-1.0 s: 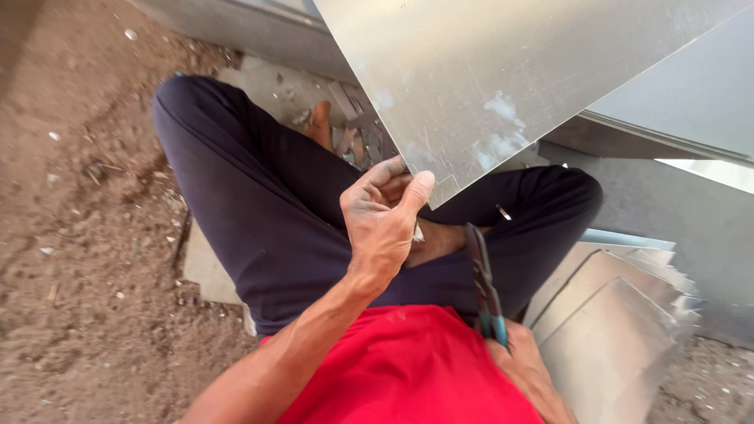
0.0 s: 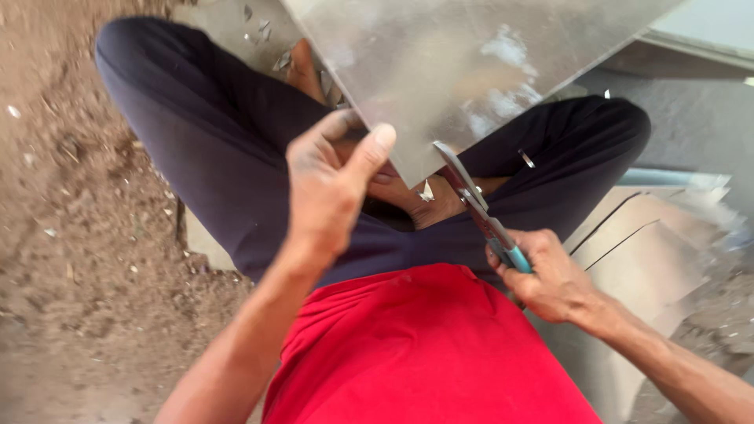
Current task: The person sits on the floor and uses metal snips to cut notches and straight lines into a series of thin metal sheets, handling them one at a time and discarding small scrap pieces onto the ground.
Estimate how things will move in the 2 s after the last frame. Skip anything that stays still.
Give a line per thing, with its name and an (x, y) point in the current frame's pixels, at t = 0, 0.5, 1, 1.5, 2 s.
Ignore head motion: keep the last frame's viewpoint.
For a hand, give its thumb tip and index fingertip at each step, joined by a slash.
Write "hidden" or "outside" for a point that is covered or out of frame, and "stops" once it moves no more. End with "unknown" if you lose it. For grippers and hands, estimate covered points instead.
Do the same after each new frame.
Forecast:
large shiny metal sheet: (454, 53) (462, 57) (467, 82) (453, 93) (435, 72)
metal snips with teal handles: (485, 218) (525, 257) (535, 246) (534, 243) (523, 246)
left hand: (390, 140)/(390, 119) (550, 181)/(539, 175) (550, 187)/(544, 179) (553, 188)/(548, 181) (502, 182)/(495, 184)
right hand: (504, 271)/(499, 269) (497, 325)/(482, 263) (520, 315)/(500, 246) (507, 297)/(495, 271) (539, 293)/(542, 277)

